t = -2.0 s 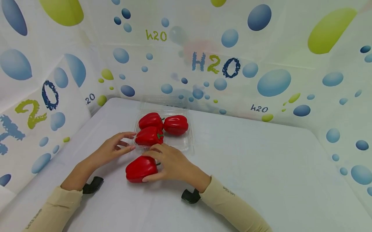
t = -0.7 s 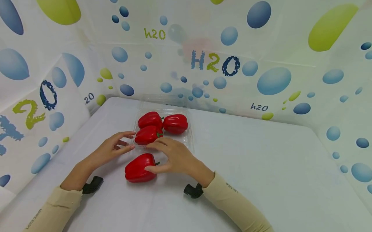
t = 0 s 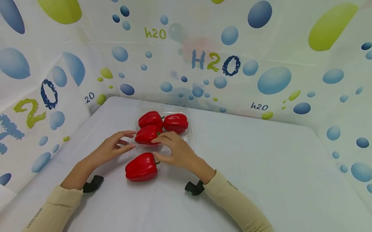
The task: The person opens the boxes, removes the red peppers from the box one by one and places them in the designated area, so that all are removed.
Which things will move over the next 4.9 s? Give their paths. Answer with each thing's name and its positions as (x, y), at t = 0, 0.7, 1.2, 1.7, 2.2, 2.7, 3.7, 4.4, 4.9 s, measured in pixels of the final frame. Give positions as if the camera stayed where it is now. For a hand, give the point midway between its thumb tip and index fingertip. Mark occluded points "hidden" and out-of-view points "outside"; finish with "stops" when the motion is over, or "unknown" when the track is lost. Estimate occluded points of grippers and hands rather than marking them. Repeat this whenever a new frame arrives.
right hand: (149, 150) (153, 143) (153, 140) (151, 138) (150, 137) stops

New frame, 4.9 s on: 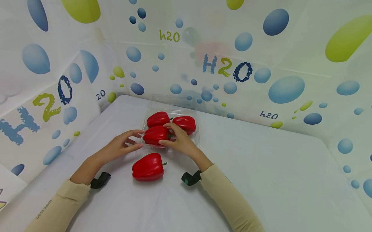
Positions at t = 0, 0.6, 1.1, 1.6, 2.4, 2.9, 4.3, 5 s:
right hand: (158, 135) (159, 133) (159, 133) (159, 133) (160, 132) (161, 131) (162, 129) (164, 129)

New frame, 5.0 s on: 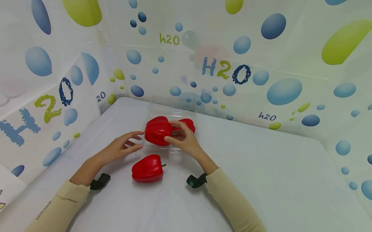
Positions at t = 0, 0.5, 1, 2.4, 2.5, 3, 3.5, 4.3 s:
red bell pepper: (159, 133) (161, 135) (165, 138) (169, 145) (169, 146) (171, 149) (173, 151) (175, 156)
right hand: (164, 130) (167, 131) (170, 134) (174, 141) (174, 141) (175, 143) (177, 144) (178, 149)

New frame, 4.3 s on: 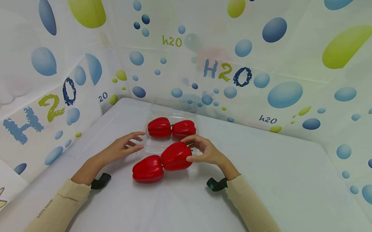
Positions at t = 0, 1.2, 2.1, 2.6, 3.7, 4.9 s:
red bell pepper: (176, 157) (180, 160) (179, 162) (178, 165) stops
right hand: (180, 149) (182, 153) (179, 156) (178, 158) (179, 159) (182, 153)

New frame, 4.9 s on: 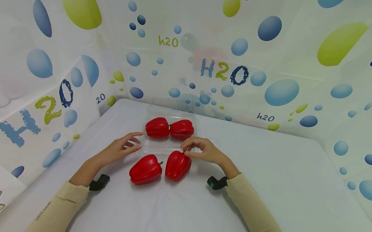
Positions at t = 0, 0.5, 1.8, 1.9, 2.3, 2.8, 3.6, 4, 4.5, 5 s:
right hand: (180, 152) (183, 147) (183, 136) (182, 136) (182, 135) (182, 133) (180, 129) (179, 128) (178, 128) (177, 129)

